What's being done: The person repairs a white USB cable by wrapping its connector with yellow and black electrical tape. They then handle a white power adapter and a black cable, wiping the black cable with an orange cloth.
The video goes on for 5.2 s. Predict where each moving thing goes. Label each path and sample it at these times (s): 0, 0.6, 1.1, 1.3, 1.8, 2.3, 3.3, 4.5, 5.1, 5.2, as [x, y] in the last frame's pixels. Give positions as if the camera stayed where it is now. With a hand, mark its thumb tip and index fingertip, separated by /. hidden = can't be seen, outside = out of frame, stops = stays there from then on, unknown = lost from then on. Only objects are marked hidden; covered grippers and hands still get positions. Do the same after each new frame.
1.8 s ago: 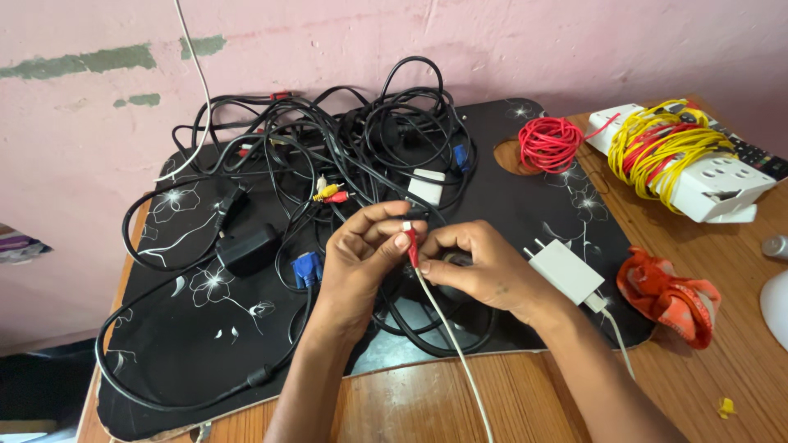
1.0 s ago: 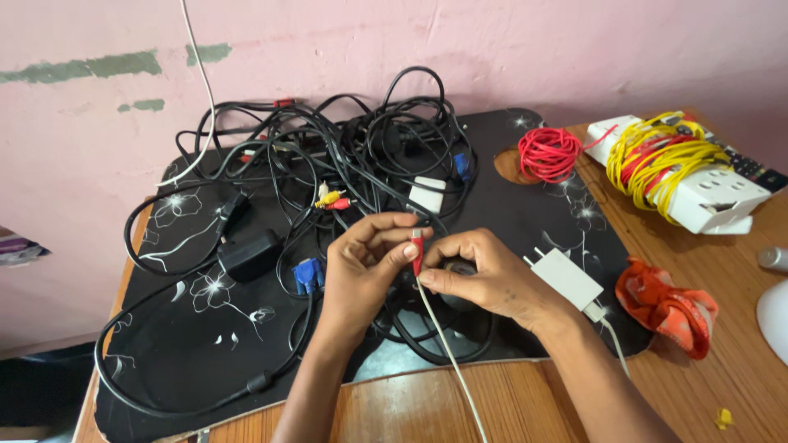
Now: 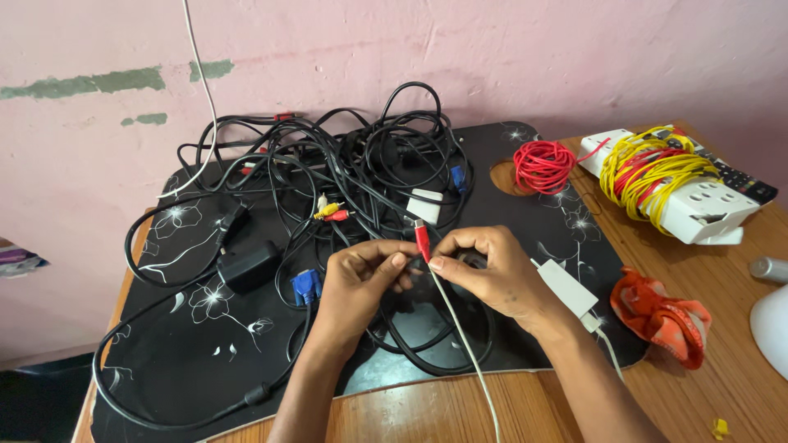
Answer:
white USB cable with red connector: [462, 335] [461, 336] [463, 340] [463, 342] [481, 346] [479, 345] [494, 350] [487, 334] [508, 362] [510, 378]
roll of black electrical tape: [468, 262] [469, 263] [469, 265] [468, 266] [470, 266] [472, 280] [476, 259] [437, 300] [431, 317] [424, 321]
left hand: [405, 258]/[417, 250] [413, 267]/[420, 255] [414, 266]/[423, 257] [420, 271]/[423, 260] [423, 272]/[421, 267] [424, 271]/[417, 262] [431, 284]/[427, 278] [415, 261]/[420, 247] [405, 260]/[414, 249] [406, 258]/[413, 249]
right hand: [433, 266]/[435, 273] [434, 270]/[435, 274] [433, 274]/[435, 277] [430, 277]/[434, 280] [440, 269]/[435, 263] [455, 242]/[447, 241] [473, 218]/[461, 229] [434, 274]/[436, 277] [415, 310]/[422, 298] [408, 318]/[410, 300]

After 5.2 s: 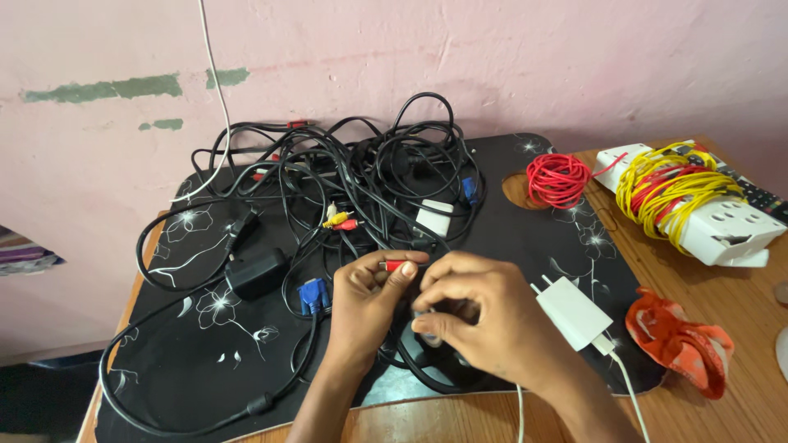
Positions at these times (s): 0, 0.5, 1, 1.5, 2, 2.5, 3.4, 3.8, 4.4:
white USB cable with red connector: [518, 391] [503, 362] [513, 388] [510, 385] [490, 335] [508, 347] [514, 355] [517, 364] [513, 369]
roll of black electrical tape: [431, 330] [428, 313] [431, 306] [431, 295] [427, 292] [483, 256] [465, 263] [473, 257] [465, 263]
left hand: [414, 265]/[422, 256] [417, 262]/[423, 254] [428, 266]/[429, 257] [424, 271]/[426, 255] [414, 276]/[420, 260] [446, 293]/[448, 272] [442, 292]/[435, 283] [444, 301]/[449, 289] [442, 303]/[443, 293]
right hand: [415, 326]/[418, 309] [440, 261]/[443, 254] [434, 272]/[448, 264] [442, 274]/[454, 269] [468, 241]/[430, 293] [473, 247]/[453, 251] [462, 263]/[453, 252] [461, 251]/[450, 257] [464, 266]/[452, 258]

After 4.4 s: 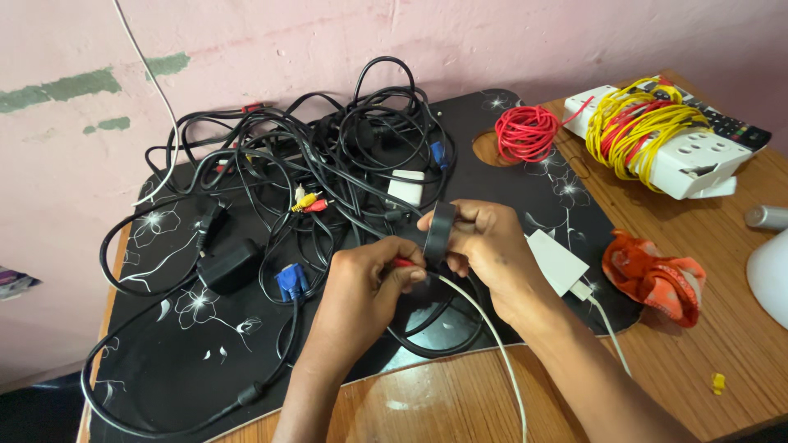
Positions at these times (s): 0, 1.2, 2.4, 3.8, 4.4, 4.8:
white USB cable with red connector: [494, 332] [461, 293] [480, 314] [455, 254] [511, 328] [515, 311]
roll of black electrical tape: [440, 233] [395, 272] [418, 218] [399, 260] [421, 251] [406, 222]
left hand: [418, 275]/[418, 265] [377, 234]/[376, 228] [402, 255]/[404, 241] [370, 237]/[374, 242] [406, 268]/[404, 267] [388, 257]/[386, 258]
right hand: [438, 236]/[426, 229] [432, 210]/[411, 268] [429, 224]/[430, 233] [409, 256]/[433, 219] [430, 251]/[414, 233] [451, 258]/[405, 192]

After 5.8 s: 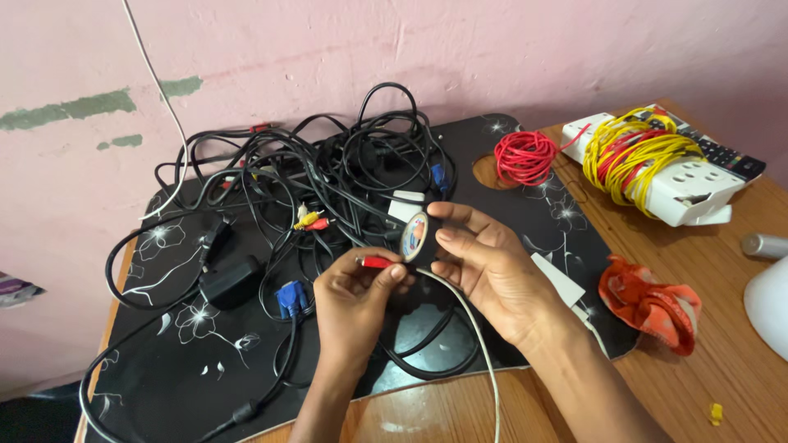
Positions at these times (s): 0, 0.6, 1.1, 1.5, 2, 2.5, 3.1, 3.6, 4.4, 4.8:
white USB cable with red connector: [478, 330] [448, 344] [458, 353] [470, 353] [482, 370] [484, 373] [566, 430] outside outside outside
roll of black electrical tape: [420, 237] [402, 272] [385, 299] [402, 296] [410, 257] [397, 290] [445, 313] [471, 371] outside outside
left hand: [402, 266]/[398, 257] [370, 256]/[367, 256] [378, 257]/[377, 256] [383, 260]/[383, 255] [387, 262]/[387, 259] [374, 252]/[380, 249] [416, 276]/[432, 262] outside outside outside
right hand: [441, 237]/[433, 215] [426, 243]/[399, 245] [388, 295]/[408, 284] [387, 291]/[392, 249] [386, 288]/[401, 242] [397, 272]/[408, 259] [456, 276]/[468, 273] outside outside outside

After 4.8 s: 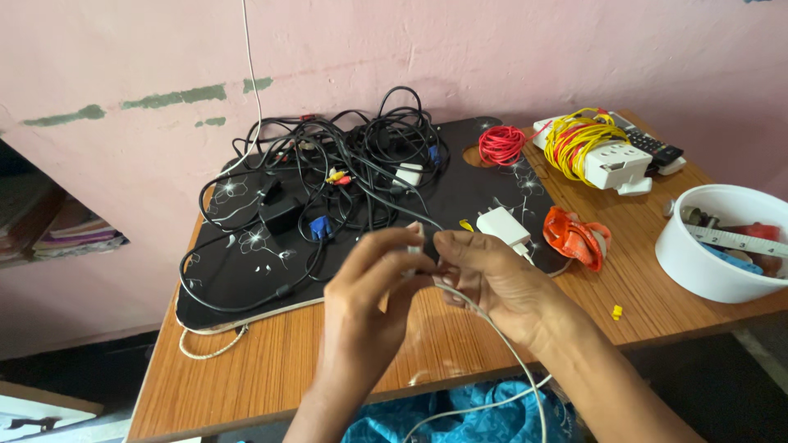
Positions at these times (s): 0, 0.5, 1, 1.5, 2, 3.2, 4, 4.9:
white USB cable with red connector: [515, 352] [514, 347] [509, 350] [433, 286] [507, 328] [489, 312] [498, 321] [483, 348]
roll of black electrical tape: [425, 247] [422, 240] [417, 247] [403, 301] [398, 257] [380, 311] [397, 266] [396, 295]
left hand: [424, 276]/[423, 264] [415, 279]/[407, 263] [395, 283]/[395, 271] [378, 270]/[378, 266] [377, 280]/[377, 276] [361, 305]/[391, 294] [375, 281]/[377, 270] [364, 280]/[364, 256]
right hand: [446, 235]/[432, 249] [443, 231]/[439, 242] [433, 247]/[434, 259] [452, 298]/[414, 329] [431, 278]/[405, 270] [414, 292]/[390, 285] [402, 292]/[404, 284] [411, 289]/[409, 303]

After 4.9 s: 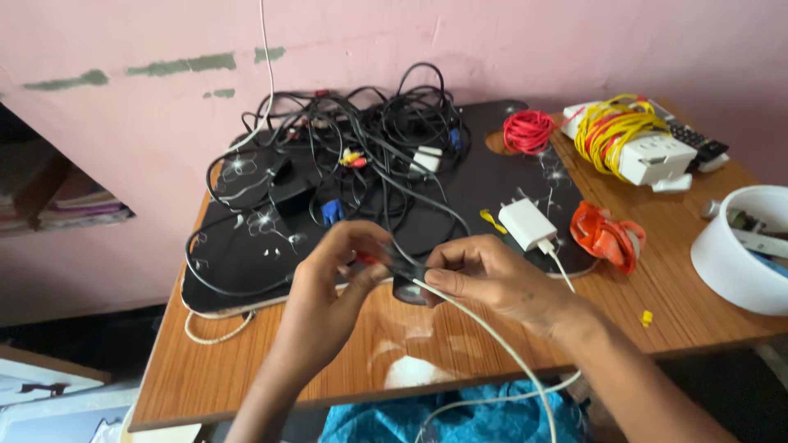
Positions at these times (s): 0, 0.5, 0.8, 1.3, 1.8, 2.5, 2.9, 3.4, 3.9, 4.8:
white USB cable with red connector: [510, 348] [495, 376] [416, 302] [490, 359] [464, 369] [488, 365] [494, 368] [502, 359] [506, 356] [461, 370]
roll of black electrical tape: [415, 287] [422, 263] [422, 264] [451, 276] [436, 289] [435, 287] [428, 286] [441, 267] [459, 263] [449, 278]
left hand: [382, 270]/[382, 244] [396, 264]/[393, 260] [393, 271]/[392, 273] [394, 277]/[398, 271] [402, 284]/[398, 275] [411, 285]/[405, 278] [405, 285]/[400, 280] [419, 271]/[416, 271] [440, 263]/[432, 271] [416, 278]/[393, 296]
right hand: [431, 281]/[428, 296] [411, 288]/[422, 269] [414, 293]/[426, 280] [441, 288]/[454, 286] [419, 296]/[409, 277] [426, 293]/[418, 274] [415, 295]/[414, 276] [422, 276]/[427, 262] [441, 268]/[439, 257] [419, 280]/[431, 274]

